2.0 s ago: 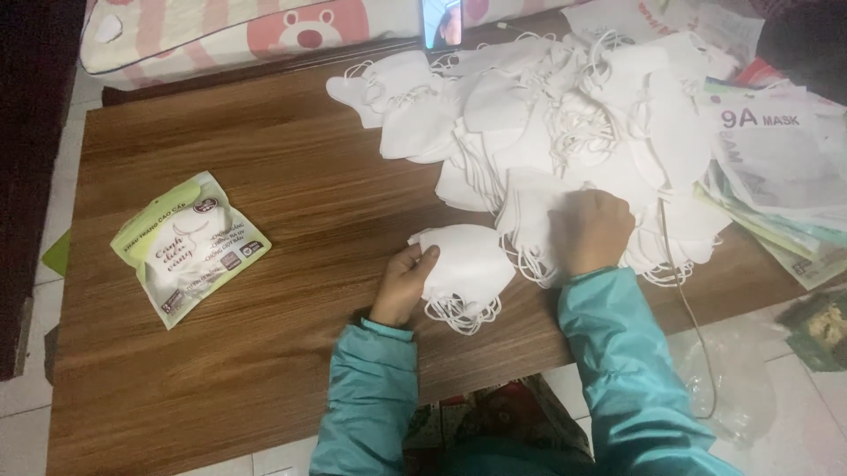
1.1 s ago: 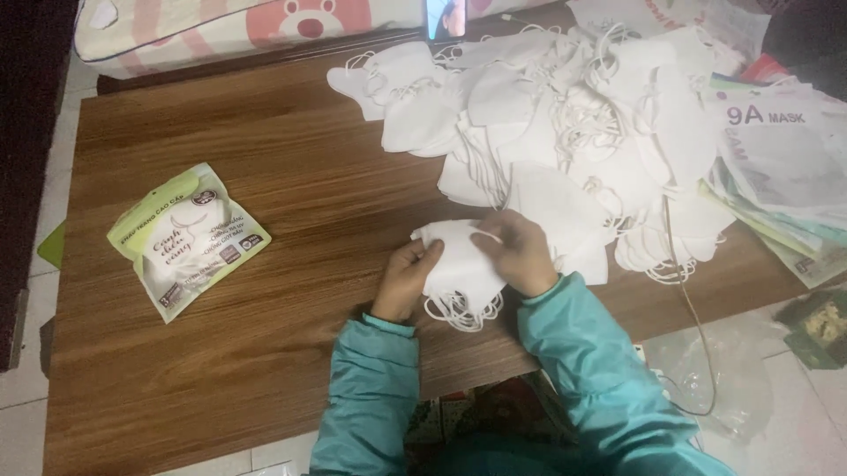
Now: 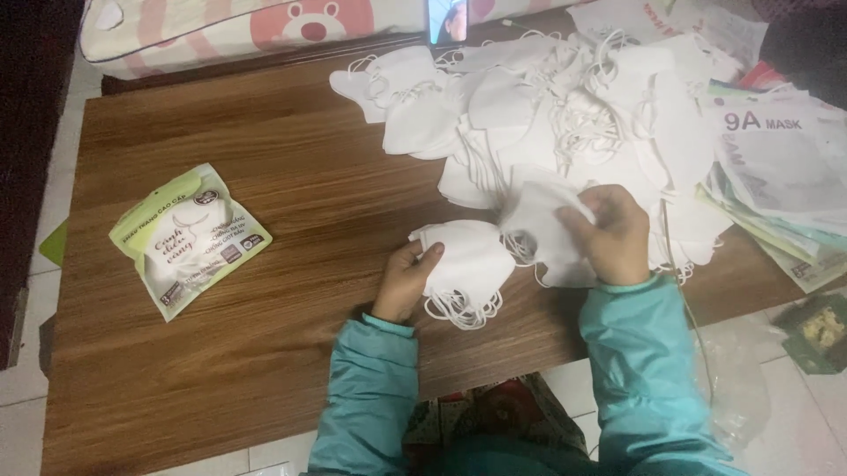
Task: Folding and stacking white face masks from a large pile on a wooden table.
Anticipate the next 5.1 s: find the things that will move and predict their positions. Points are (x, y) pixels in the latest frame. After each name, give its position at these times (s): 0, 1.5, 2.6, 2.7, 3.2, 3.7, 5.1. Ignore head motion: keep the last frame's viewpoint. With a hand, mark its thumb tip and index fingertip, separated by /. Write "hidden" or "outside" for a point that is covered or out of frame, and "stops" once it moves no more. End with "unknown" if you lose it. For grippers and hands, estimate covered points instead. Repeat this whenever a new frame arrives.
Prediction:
stack of white face masks: (464, 260) (466, 258) (466, 260) (466, 259) (462, 260) (463, 265) (469, 280)
white face mask: hidden (534, 206) (466, 257) hidden hidden hidden hidden
white face mask: hidden hidden (532, 208) (535, 207) (537, 228) (467, 264) hidden
left hand: (439, 244)/(440, 243) (443, 247)/(440, 241) (438, 242)/(442, 245) (438, 242)/(442, 247) (422, 239)/(436, 241) (423, 239)/(442, 246) (434, 265)/(431, 259)
right hand: (560, 210)/(575, 200) (569, 195)/(567, 207) (551, 201)/(568, 180) (550, 205)/(571, 168) (563, 203)/(566, 192) (471, 245)/(477, 236) (613, 210)/(615, 210)

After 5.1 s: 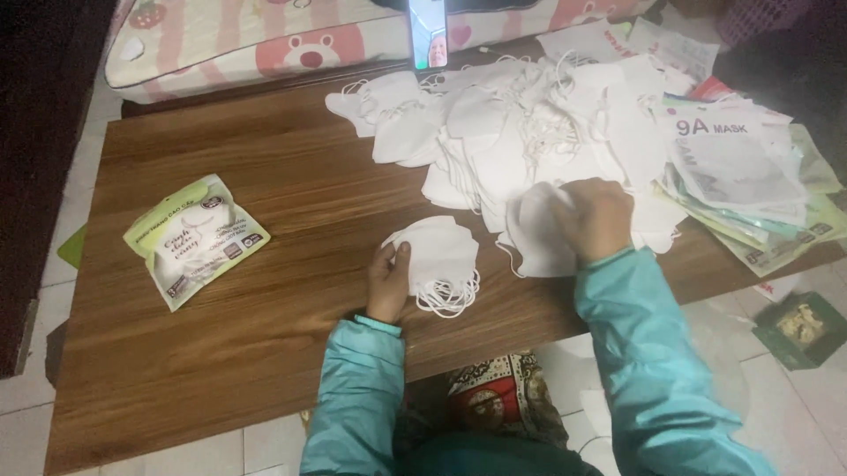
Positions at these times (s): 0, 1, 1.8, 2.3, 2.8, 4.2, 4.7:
stack of white face masks: (438, 257) (436, 256) (423, 227) (423, 227) (419, 239) (507, 177) (507, 177)
stack of white face masks: (540, 225) (521, 241) (440, 275) (428, 290) (345, 281) (445, 251) (443, 252)
left hand: (407, 243)/(407, 241) (410, 244)/(407, 242) (394, 259)/(410, 253) (397, 271)/(408, 265) (305, 284)/(311, 273) (409, 245)/(418, 239) (405, 243)/(414, 239)
right hand: (559, 194)/(561, 195) (534, 273)/(534, 249) (479, 263)/(466, 281) (452, 281)/(450, 297) (430, 256)/(446, 201) (469, 235)/(476, 234) (535, 206)/(563, 187)

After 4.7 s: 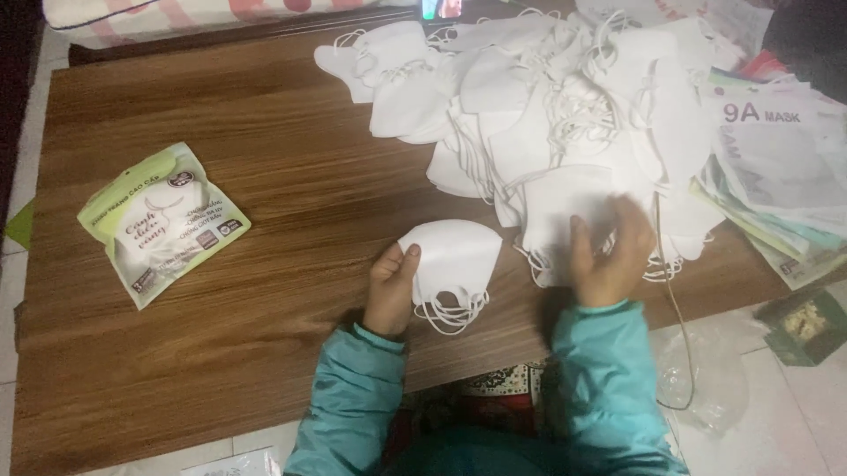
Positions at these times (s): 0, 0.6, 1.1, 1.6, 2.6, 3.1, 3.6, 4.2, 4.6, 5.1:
white face mask: (560, 209) (560, 209) (562, 210) (511, 255) (450, 256) hidden hidden hidden hidden hidden
white face mask: hidden hidden hidden hidden hidden hidden (562, 207) (557, 226) (455, 255) hidden
left hand: (410, 249)/(419, 241) (409, 248)/(417, 238) (411, 247)/(419, 238) (412, 249)/(420, 239) (415, 252)/(417, 238) (431, 257)/(384, 215) (423, 254)/(427, 240) (429, 254)/(429, 241) (425, 250)/(431, 246) (419, 246)/(427, 244)
right hand: (571, 217)/(609, 199) (594, 217)/(618, 207) (577, 222)/(605, 206) (537, 235)/(554, 226) (470, 250)/(504, 220) (463, 257)/(499, 209) (576, 220)/(618, 199) (601, 220)/(616, 214) (488, 236)/(494, 230) (577, 221)/(624, 196)

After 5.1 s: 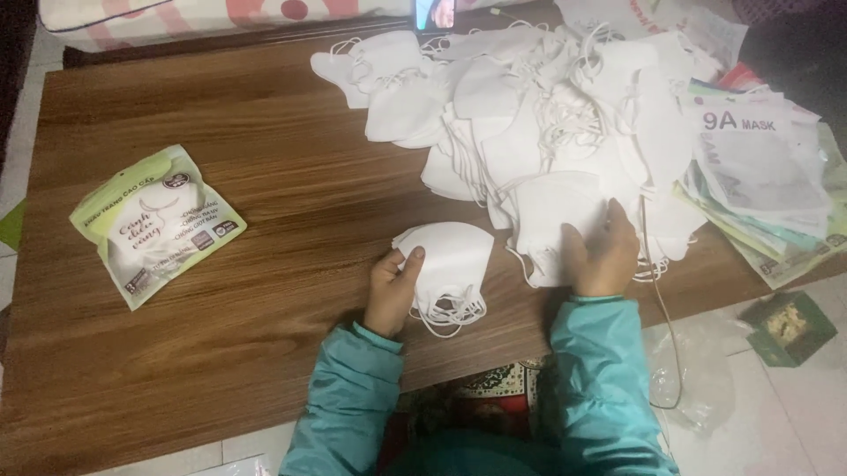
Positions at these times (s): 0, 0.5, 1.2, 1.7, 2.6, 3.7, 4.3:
white face mask: (552, 212) (550, 229) (452, 261) hidden hidden hidden hidden
white face mask: hidden hidden hidden (550, 211) (463, 255) hidden hidden
white face mask: hidden hidden hidden hidden hidden (544, 213) (483, 252)
right hand: (567, 226)/(612, 202) (585, 228)/(597, 224) (483, 246)/(490, 238) (566, 227)/(607, 200) (501, 240)/(509, 236) (558, 227)/(597, 197) (517, 241)/(528, 235)

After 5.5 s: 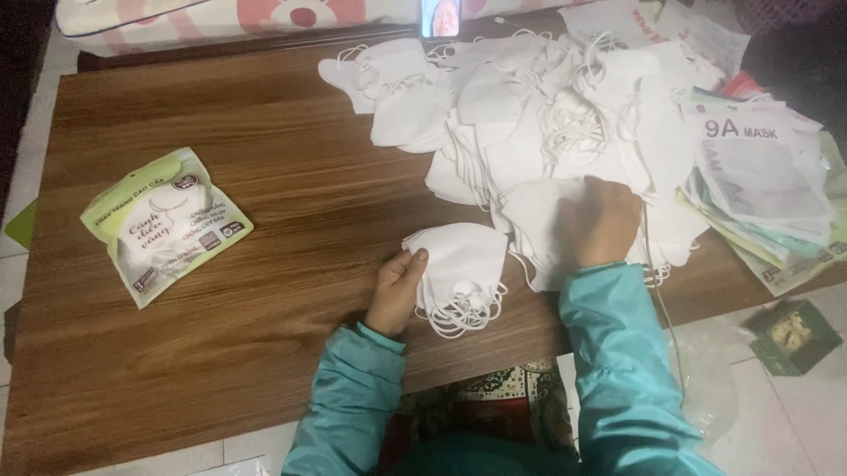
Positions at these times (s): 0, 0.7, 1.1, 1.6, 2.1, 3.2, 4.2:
white face mask: (540, 217) (476, 253) (463, 259) hidden hidden hidden hidden
white face mask: hidden hidden hidden (538, 217) (547, 227) (464, 260) hidden
right hand: (566, 207)/(587, 183) (514, 238)/(521, 232) (496, 245)/(504, 240) (560, 214)/(584, 187) (579, 209)/(588, 209) (500, 231)/(510, 225) (569, 212)/(588, 205)

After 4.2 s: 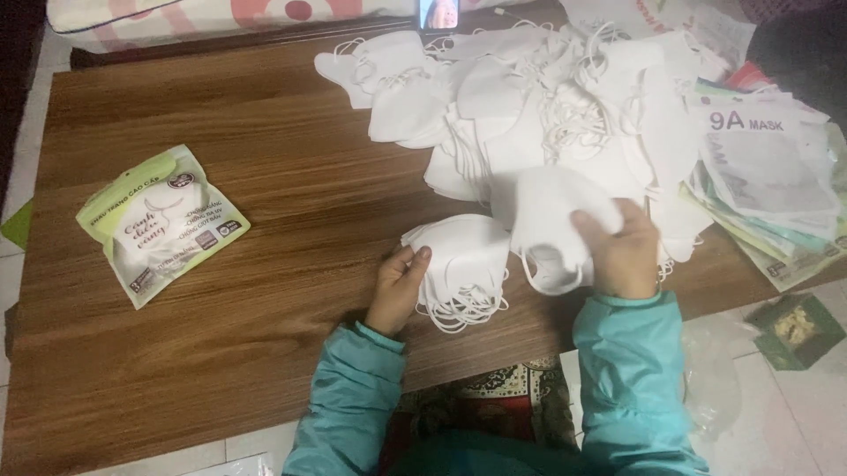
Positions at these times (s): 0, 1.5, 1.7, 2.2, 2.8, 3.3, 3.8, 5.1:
white face mask: (559, 216) (460, 257) hidden hidden hidden hidden hidden hidden
white face mask: hidden (541, 217) (541, 217) (545, 219) (572, 210) (470, 259) (467, 259) hidden
white face mask: hidden hidden hidden hidden hidden (542, 210) (542, 210) (463, 262)
right hand: (571, 211)/(590, 204) (555, 218)/(587, 188) (558, 220)/(585, 193) (568, 217)/(582, 206) (622, 203)/(629, 202) (494, 239)/(501, 231) (545, 206)/(570, 193) (491, 243)/(495, 237)

